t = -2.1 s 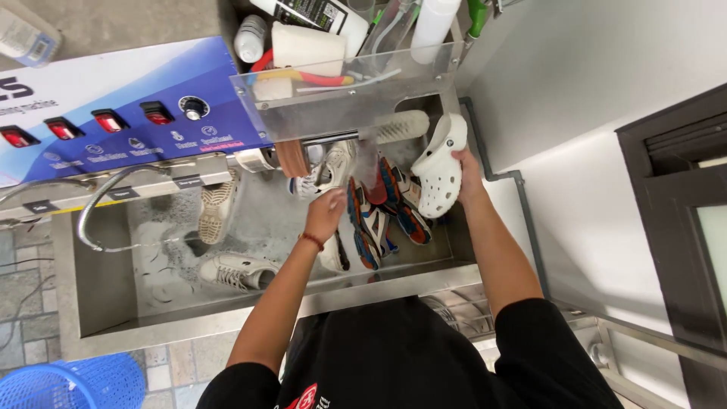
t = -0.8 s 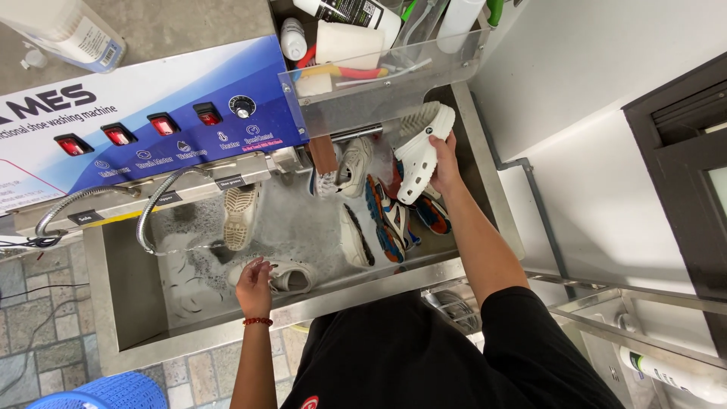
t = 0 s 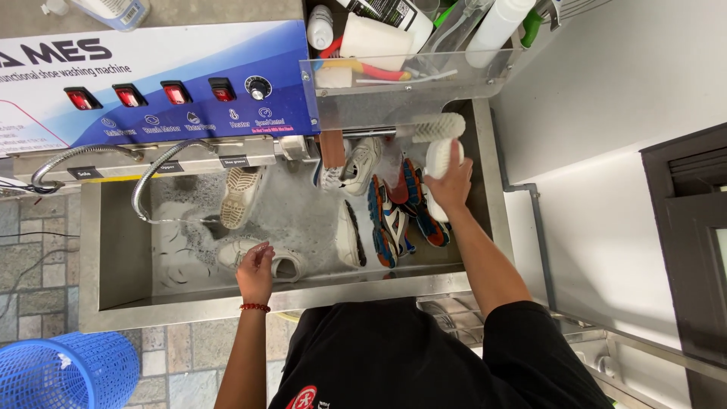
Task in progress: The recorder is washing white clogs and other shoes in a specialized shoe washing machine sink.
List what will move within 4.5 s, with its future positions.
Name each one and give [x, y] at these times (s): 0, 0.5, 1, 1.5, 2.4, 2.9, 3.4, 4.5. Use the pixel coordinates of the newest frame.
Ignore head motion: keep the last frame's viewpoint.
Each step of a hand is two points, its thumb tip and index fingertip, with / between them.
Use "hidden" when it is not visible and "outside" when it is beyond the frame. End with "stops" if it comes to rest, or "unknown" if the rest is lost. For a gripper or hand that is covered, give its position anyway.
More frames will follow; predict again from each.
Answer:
plain white clog: [441, 176] [451, 157] [454, 156] [451, 167] [460, 134] [466, 126] [469, 118] [461, 124]
left hand: [269, 251]/[267, 244] [270, 259]/[268, 252] [272, 261]/[270, 254] [280, 258]/[278, 253] [289, 256]/[287, 250] [285, 263]/[282, 258] [350, 241]/[350, 227] [288, 250]/[287, 243]
right hand: [428, 178]/[459, 140] [459, 144]/[459, 121] [479, 116]/[455, 115] [474, 126]/[449, 121] [436, 134]/[459, 126] [445, 138]/[461, 122] [450, 144]/[456, 100] [425, 144]/[426, 103]

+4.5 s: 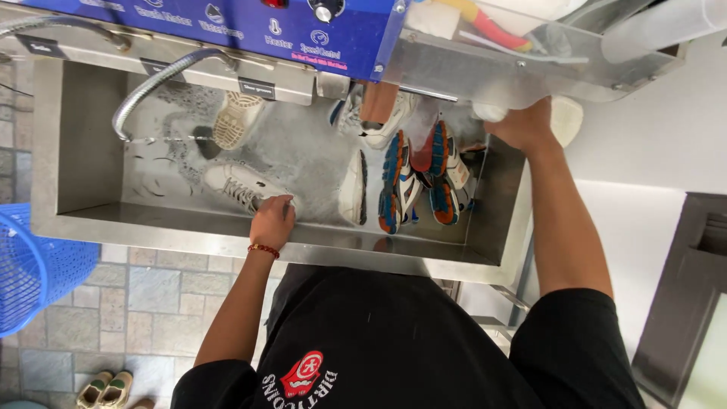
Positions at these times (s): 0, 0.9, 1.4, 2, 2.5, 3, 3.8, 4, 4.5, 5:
plain white clog: [532, 114] [483, 111] [483, 98] [529, 121] [503, 144] [535, 169] [309, 195] [273, 193] [247, 187] [256, 179]
left hand: [292, 206]/[291, 197] [291, 202]/[289, 202] [287, 198]/[286, 197] [289, 201]/[287, 202] [290, 204]/[288, 204] [289, 204]/[287, 203] [229, 192]/[261, 184] [191, 186]/[223, 178] [170, 164]/[207, 156] [163, 153]/[199, 130]
right hand: [479, 124]/[499, 75] [439, 125]/[452, 95] [433, 91]/[441, 65] [506, 126]/[530, 98] [523, 115]/[526, 94] [579, 142]/[550, 124] [371, 210]/[353, 129] [315, 181]/[321, 139] [286, 203]/[303, 155] [314, 217]/[339, 167]

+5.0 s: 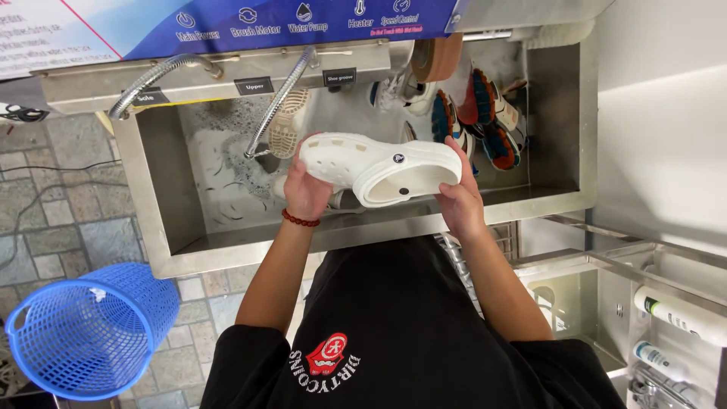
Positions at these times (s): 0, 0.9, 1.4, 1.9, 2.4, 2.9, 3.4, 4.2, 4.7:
plain white clog: [381, 167] [347, 160] [347, 160] [321, 170] [325, 175] [319, 183] [271, 189] [322, 205] [340, 204]
white clog with cartoon charms: [289, 123] [289, 123] [289, 123] hidden hidden hidden [283, 130] [388, 171] [427, 181]
left hand: [299, 161]/[318, 133] [319, 164]/[315, 158] [315, 160]/[308, 145] [297, 154]/[294, 156] [287, 153]/[289, 160] [315, 166]/[303, 165] [255, 180]/[249, 173] [304, 207]/[313, 186] [325, 214]/[327, 187]
right hand: [445, 189]/[448, 140] [353, 176]/[349, 155] [353, 180]/[355, 175] [339, 167]/[345, 167] [332, 169]/[337, 149] [337, 157]/[335, 173] [297, 119]/[294, 115] [387, 203]/[377, 193] [420, 209]/[411, 200]

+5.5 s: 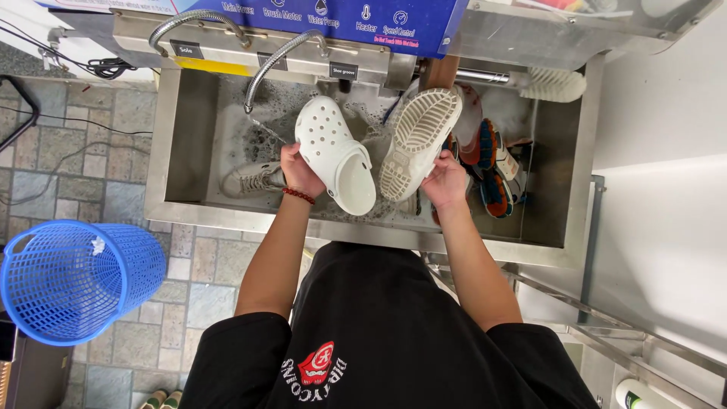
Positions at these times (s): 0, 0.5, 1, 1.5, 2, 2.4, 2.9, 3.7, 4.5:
plain white clog: [334, 155] [338, 136] [335, 138] [342, 154] [349, 160] [347, 141] [362, 143] [318, 169] [272, 151]
white clog with cartoon charms: [419, 141] [421, 156] [425, 143] [433, 125] [448, 117] [455, 110] [447, 111] [408, 131] [361, 141]
left hand: [294, 144]/[321, 127] [365, 141]/[305, 100] [351, 128]/[291, 98] [301, 137]/[339, 107] [305, 138]/[359, 103] [300, 120]/[364, 79] [322, 122]/[381, 83] [277, 164]/[310, 119] [234, 134]/[263, 121]
right hand: [437, 159]/[445, 156] [437, 157]/[424, 143] [449, 150]/[440, 132] [422, 170]/[433, 147] [424, 163]/[427, 151] [427, 162]/[424, 147] [426, 163]/[426, 148] [406, 173]/[398, 161] [356, 169]/[342, 145]

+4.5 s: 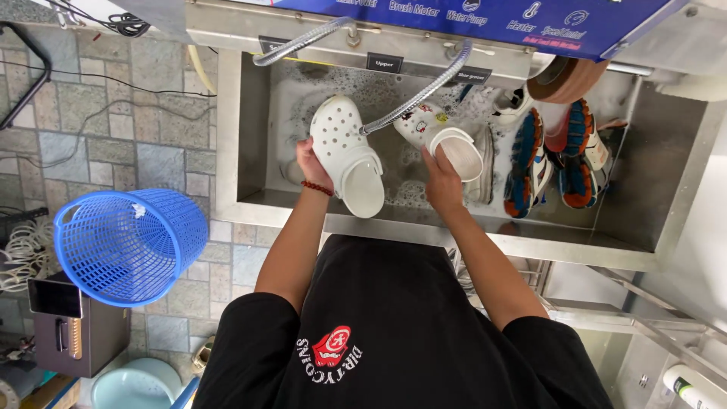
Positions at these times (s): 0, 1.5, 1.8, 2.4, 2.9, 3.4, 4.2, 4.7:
plain white clog: [346, 156] [331, 141] [332, 134] [331, 146] [340, 142] [354, 118] [353, 119] [359, 120]
white clog with cartoon charms: [437, 139] [416, 138] stops
flexible metal water hose: [425, 93] [395, 77] stops
left hand: [308, 140]/[335, 119] [295, 120]/[323, 107] [296, 113]/[325, 101] [292, 128]/[319, 115] [299, 121]/[327, 108] [332, 68]/[356, 71] [322, 68]/[338, 68] [339, 89]/[343, 84]
right hand: [434, 173]/[422, 148] [340, 81]/[346, 74] [343, 80]/[347, 76] [336, 93]/[335, 90] [369, 116]/[374, 115] [353, 104]/[358, 82] [341, 100]/[345, 92] [342, 107]/[346, 97]

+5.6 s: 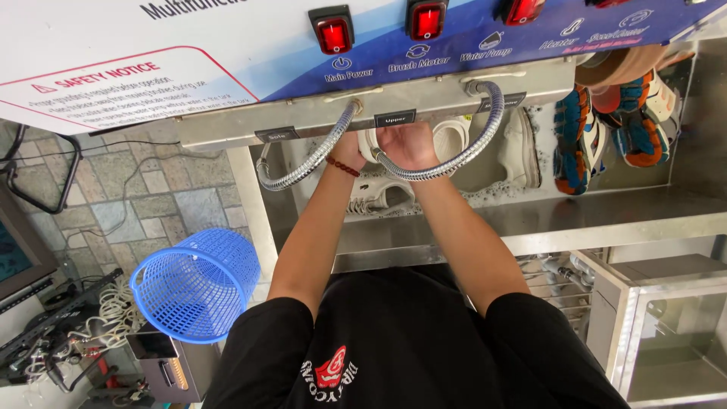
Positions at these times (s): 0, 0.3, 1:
left hand: [359, 113]/[370, 107] [348, 105]/[361, 98] [337, 157]/[354, 142]
right hand: [394, 119]/[389, 111] [384, 128]/[378, 124] [415, 140]/[407, 120]

